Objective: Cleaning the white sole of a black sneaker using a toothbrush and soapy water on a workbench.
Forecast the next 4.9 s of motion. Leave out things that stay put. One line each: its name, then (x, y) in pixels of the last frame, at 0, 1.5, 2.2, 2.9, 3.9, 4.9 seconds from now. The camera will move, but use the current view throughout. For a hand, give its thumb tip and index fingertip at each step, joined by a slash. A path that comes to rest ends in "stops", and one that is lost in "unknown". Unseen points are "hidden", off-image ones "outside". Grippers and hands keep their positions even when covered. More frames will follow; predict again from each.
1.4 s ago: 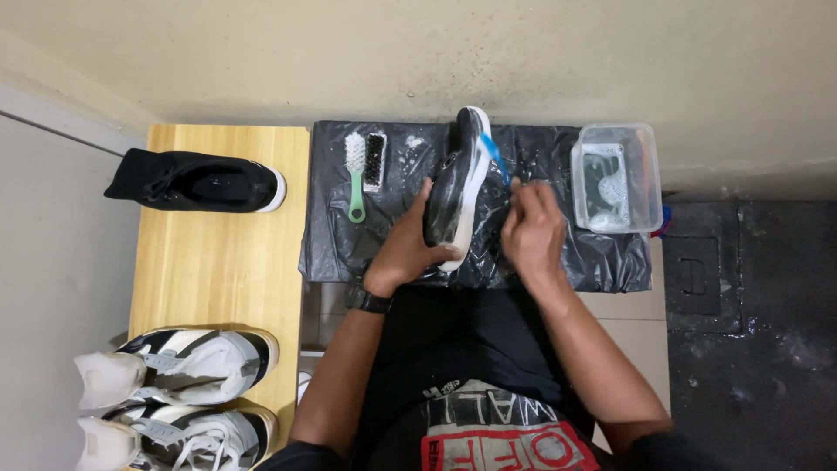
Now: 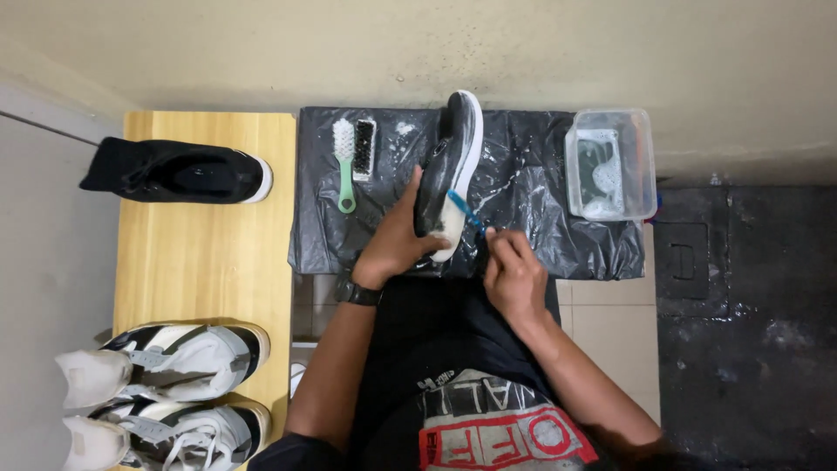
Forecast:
blue toothbrush: (473, 218) (489, 180) (476, 259) (493, 154) (480, 177) (479, 263)
right hand: (490, 241)/(486, 248) (509, 208)/(502, 212) (494, 282)/(488, 283) (509, 185)/(502, 185) (498, 209)/(491, 206) (494, 285)/(487, 279)

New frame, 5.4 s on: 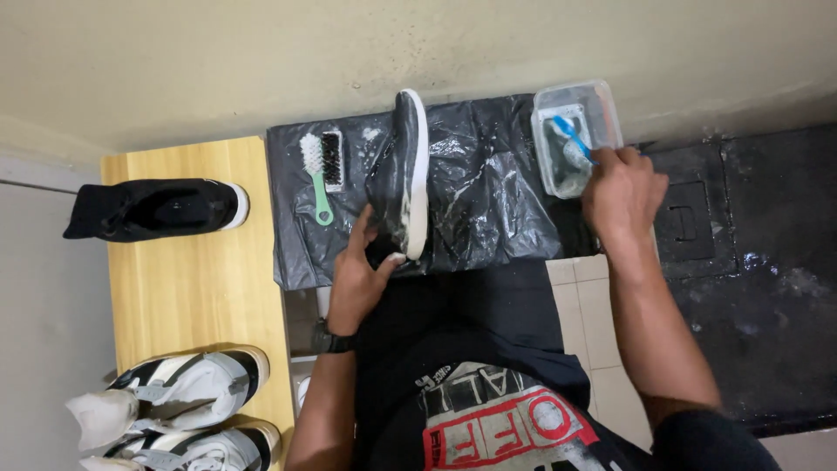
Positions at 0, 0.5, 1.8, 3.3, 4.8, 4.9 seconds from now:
wet black sneaker with white sole: (402, 177) (412, 180) (434, 176) (435, 214) stops
blue toothbrush: (579, 143) (569, 144) (598, 189) (471, 207) (485, 207) (489, 203)
left hand: (402, 260)/(367, 204) (440, 245)/(430, 230) (426, 234)/(444, 194) (467, 251)/(434, 176) (416, 256)/(404, 211) (416, 254)/(404, 211)
right hand: (599, 170)/(593, 162) (589, 161)/(578, 163) (607, 222)/(606, 204) (493, 244)/(480, 220) (502, 245)/(492, 218) (500, 240)/(496, 211)

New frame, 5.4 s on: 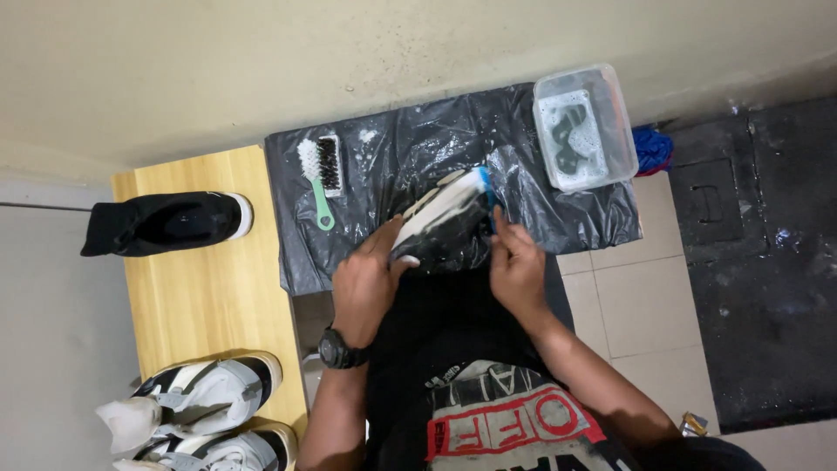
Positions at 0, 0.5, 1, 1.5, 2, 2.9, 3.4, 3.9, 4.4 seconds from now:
wet black sneaker with white sole: (432, 228) (428, 224) (431, 224) (431, 222) (434, 222) (433, 221) (438, 218) (428, 214) (429, 208)
blue toothbrush: (490, 196) (433, 243) (502, 207) (444, 258) (506, 221) (471, 248) (496, 219) (460, 257) (520, 202)
left hand: (415, 264)/(401, 220) (412, 264)/(399, 222) (414, 259)/(399, 214) (417, 260)/(411, 208) (430, 268)/(441, 193) (428, 215)/(448, 190) (422, 225)/(449, 190) (411, 239)/(438, 183) (410, 244)/(436, 183)
right hand: (498, 240)/(494, 210) (465, 274)/(443, 248) (514, 245)/(507, 217) (466, 282)/(455, 262) (517, 251)/(518, 247) (485, 268)/(483, 268) (510, 244)/(506, 244) (478, 277)/(475, 278) (534, 230)/(532, 229)

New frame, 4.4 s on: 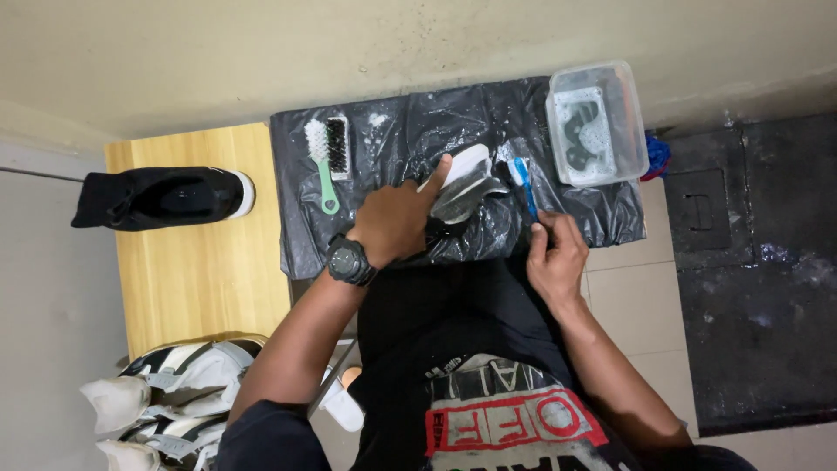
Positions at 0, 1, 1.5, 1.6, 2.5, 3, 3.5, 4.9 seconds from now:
blue toothbrush: (528, 194) (487, 209) (465, 228) (463, 232) (492, 179) (454, 213) (431, 245) (447, 228)
left hand: (417, 229)/(447, 169) (410, 225)/(435, 157) (411, 224)/(436, 154) (412, 226)/(436, 155) (414, 226)/(430, 150) (387, 227)/(363, 191) (418, 229)/(399, 196) (438, 264)/(385, 203)
right hand: (541, 223)/(539, 222) (502, 232)/(501, 232) (479, 248)/(478, 247) (479, 251)/(477, 249) (508, 203)/(505, 200) (468, 239)/(465, 236) (447, 267)/(446, 265) (464, 248)/(460, 248)

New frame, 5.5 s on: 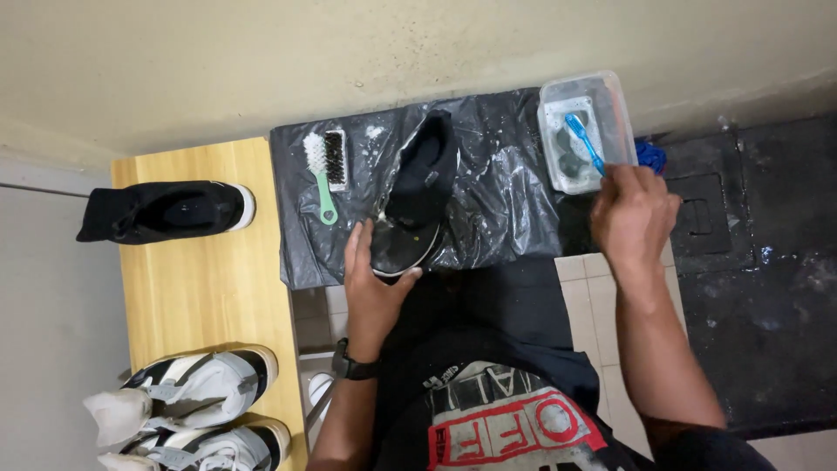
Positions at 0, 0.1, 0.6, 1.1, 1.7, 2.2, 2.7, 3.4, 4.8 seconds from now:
blue toothbrush: (590, 149) (587, 143) (582, 146) (583, 140) (597, 162) (600, 164) (503, 233) (477, 220) (460, 201)
left hand: (417, 273)/(369, 219) (417, 272)/(380, 220) (427, 273)/(387, 226) (436, 236)/(453, 166) (411, 167)/(412, 173) (422, 198)/(420, 179) (424, 292)/(401, 223) (430, 283)/(403, 230) (406, 223)/(410, 163)
right hand: (607, 184)/(607, 177) (609, 170)/(604, 167) (608, 175)/(597, 168) (599, 165)/(596, 158) (609, 199)/(612, 186) (609, 199)/(611, 184) (515, 256)/(508, 240) (501, 239)/(490, 233) (497, 218)/(484, 219)

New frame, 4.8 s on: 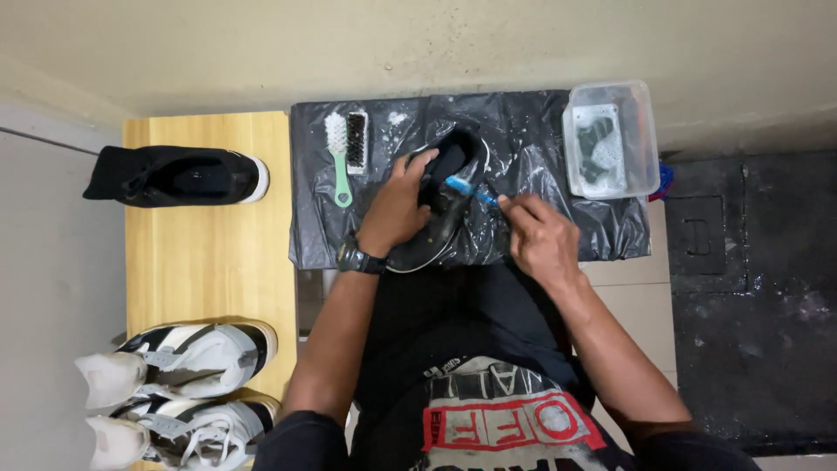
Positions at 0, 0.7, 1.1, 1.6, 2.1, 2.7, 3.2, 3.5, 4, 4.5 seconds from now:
wet black sneaker with white sole: (438, 199) (435, 200) (436, 199) (436, 197) (442, 199) (443, 194) (445, 193) (440, 194) (441, 193) (418, 229)
blue toothbrush: (480, 195) (467, 207) (462, 217) (455, 223) (489, 200) (488, 184) (476, 205) (491, 164) (499, 167) (606, 154)
left hand: (423, 211)/(435, 152) (428, 215)/(434, 149) (426, 215)/(433, 148) (424, 214)/(432, 146) (455, 188)/(444, 181) (450, 181)/(439, 180) (441, 182)/(435, 181) (439, 183)/(429, 185) (441, 183)/(433, 185) (440, 226)/(430, 222)
right hand: (515, 215)/(502, 215) (499, 232)/(483, 222) (493, 233)/(478, 233) (490, 245)/(472, 235) (503, 232)/(497, 219) (485, 220)/(487, 211) (484, 239)/(481, 228) (493, 198)/(495, 184) (507, 197)/(502, 188) (624, 187)/(620, 173)

